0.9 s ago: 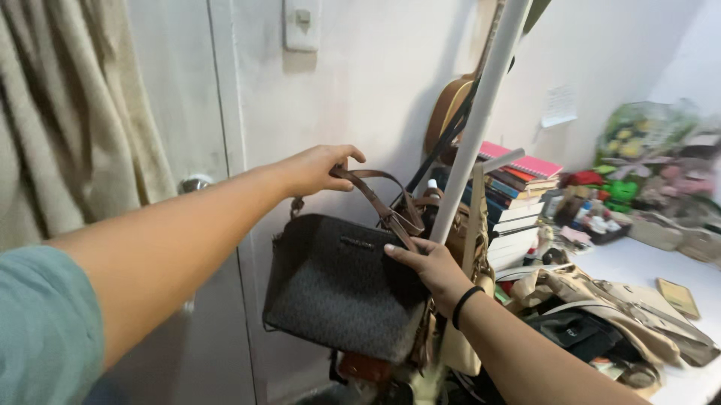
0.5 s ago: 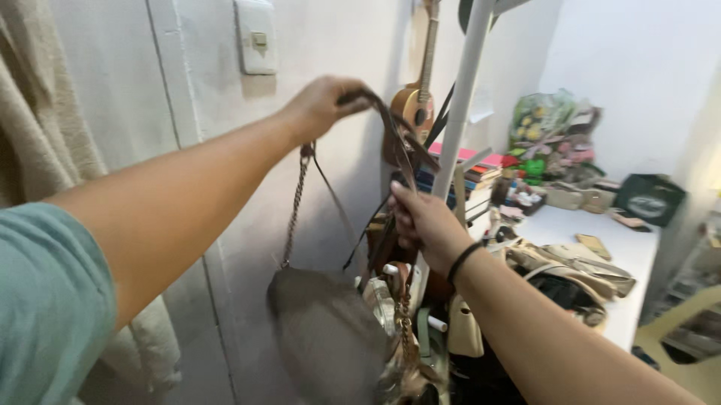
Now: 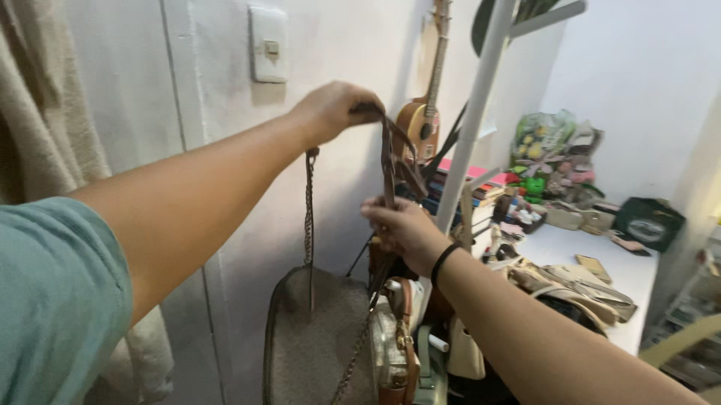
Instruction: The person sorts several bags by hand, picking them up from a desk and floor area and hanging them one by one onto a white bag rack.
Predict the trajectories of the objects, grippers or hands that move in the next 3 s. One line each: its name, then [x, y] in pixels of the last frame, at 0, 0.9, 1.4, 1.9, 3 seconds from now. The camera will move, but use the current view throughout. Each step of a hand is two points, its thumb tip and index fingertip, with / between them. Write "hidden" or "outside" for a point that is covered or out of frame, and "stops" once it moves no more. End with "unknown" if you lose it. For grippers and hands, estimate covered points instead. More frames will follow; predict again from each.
dark brown handbag with chain strap: [320, 341] [249, 296] [275, 283] [300, 268] [305, 269]
left hand: [378, 118]/[381, 112] [324, 111]/[331, 107] [374, 126]/[385, 125] [385, 126]/[396, 130] [417, 124]/[415, 157]
right hand: [365, 208]/[368, 210] [296, 244]/[290, 242] [373, 141]/[362, 152] [404, 108]/[397, 117] [411, 121]/[404, 140]

